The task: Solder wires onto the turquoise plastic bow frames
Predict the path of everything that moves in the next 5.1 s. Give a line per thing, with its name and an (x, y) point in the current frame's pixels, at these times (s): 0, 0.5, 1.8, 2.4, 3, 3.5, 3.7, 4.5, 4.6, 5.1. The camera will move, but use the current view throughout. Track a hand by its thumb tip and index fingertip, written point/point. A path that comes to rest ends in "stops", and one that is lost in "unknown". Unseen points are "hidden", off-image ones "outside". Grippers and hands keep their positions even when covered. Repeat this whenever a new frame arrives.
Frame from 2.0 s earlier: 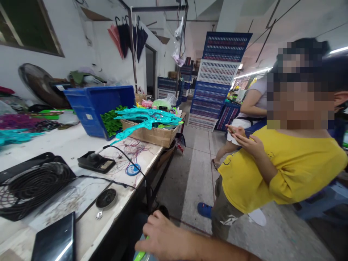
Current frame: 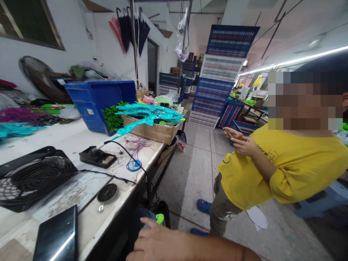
lime green bow limb with clear cover: (160, 219) outside outside outside outside outside outside outside outside outside
right hand: outside/(135, 259) outside outside outside outside outside outside outside outside outside

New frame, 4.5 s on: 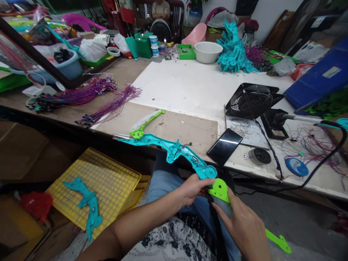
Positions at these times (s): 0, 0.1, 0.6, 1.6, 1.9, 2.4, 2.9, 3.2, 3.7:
lime green bow limb with clear cover: (242, 212) (242, 212) (238, 213) (229, 211) (229, 212) (232, 213) (230, 209) (230, 207) (230, 205)
left hand: (217, 180)/(217, 180) (217, 180)/(216, 180) (216, 181)/(215, 180) (217, 186)/(213, 182) (216, 187)/(213, 182) (214, 187)/(211, 183) (213, 183)/(211, 179) (212, 180)/(210, 178) (213, 179)/(210, 177)
right hand: (217, 204)/(227, 188) (217, 204)/(226, 188) (215, 205)/(223, 190) (209, 202)/(222, 179) (211, 203)/(221, 180) (216, 212)/(221, 192) (215, 211)/(219, 191) (215, 209)/(219, 189) (216, 208)/(219, 188)

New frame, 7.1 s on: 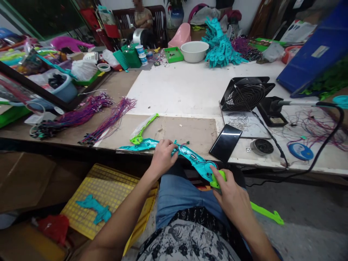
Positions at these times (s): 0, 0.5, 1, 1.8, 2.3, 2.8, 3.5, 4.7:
lime green bow limb with clear cover: (242, 199) (241, 199) (240, 197) (244, 195) (247, 194) (246, 190) (235, 187) (239, 183)
left hand: (177, 151)/(178, 149) (177, 147)/(178, 147) (177, 143)/(178, 143) (180, 142)/(180, 142) (180, 141)/(180, 142) (179, 142)/(181, 142) stops
right hand: (216, 185)/(211, 166) (214, 186)/(209, 166) (215, 184)/(209, 164) (220, 186)/(226, 165) (224, 190)/(230, 168) (215, 183)/(227, 165) (218, 180)/(227, 161) (215, 178)/(221, 160)

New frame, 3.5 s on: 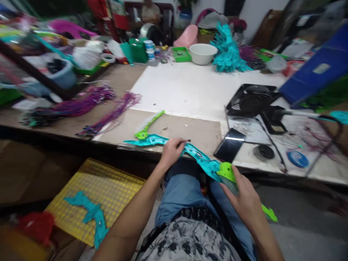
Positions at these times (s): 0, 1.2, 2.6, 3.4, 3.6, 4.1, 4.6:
turquoise plastic bow frame: (185, 148) (188, 147) (186, 148) (179, 150) (180, 151) (187, 150) (224, 153)
lime green bow limb with clear cover: (242, 191) (246, 187) (236, 186) (231, 187) (232, 189) (245, 193) (293, 215)
lime green bow limb with clear cover: (149, 125) (149, 125) (149, 125) (152, 123) (150, 124) (153, 119) (181, 113)
left hand: (185, 144)/(188, 143) (185, 144)/(186, 143) (183, 143)/(185, 142) (148, 132)/(142, 135) (147, 134)/(138, 136) (150, 135)/(148, 135) (178, 132)/(176, 129)
right hand: (224, 184)/(234, 165) (221, 181)/(228, 164) (214, 179)/(219, 161) (214, 179)/(216, 161) (214, 179)/(216, 162) (223, 183)/(227, 167) (263, 196)/(275, 181)

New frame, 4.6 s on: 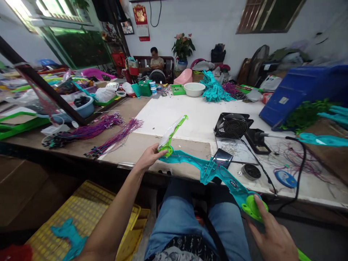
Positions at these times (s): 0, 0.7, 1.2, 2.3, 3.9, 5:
turquoise plastic bow frame: (208, 170) (243, 181) (250, 185) (220, 167) (173, 147) (179, 140)
lime green bow limb with clear cover: (276, 233) outside outside (307, 231) (211, 145) (208, 142)
lime green bow limb with clear cover: (172, 136) (201, 132) (204, 133) (177, 132) hidden (142, 134)
left hand: (168, 151)/(168, 149) (196, 152)/(193, 151) (202, 155)/(198, 153) (178, 153)/(175, 150) unknown
right hand: (249, 214)/(256, 197) (297, 244)/(312, 227) (308, 253)/(328, 237) (269, 209)/(292, 194) (204, 148)/(199, 135) (267, 128)/(267, 134)

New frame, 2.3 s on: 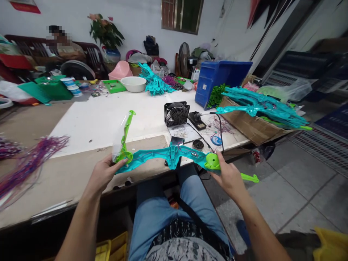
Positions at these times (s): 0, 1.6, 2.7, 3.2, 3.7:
turquoise plastic bow frame: (173, 154) (126, 154) (131, 144) (131, 144) (129, 146)
lime green bow limb with clear cover: (228, 169) (166, 137) (161, 134) stops
lime green bow limb with clear cover: (125, 136) hidden (74, 156) stops
white-handled soldering iron: (205, 114) (205, 114) (203, 115) (217, 115) (205, 136)
right hand: (210, 168)/(218, 151) (160, 143)/(151, 132) (199, 111)/(201, 114) (206, 112)/(206, 113) (196, 129)/(194, 131)

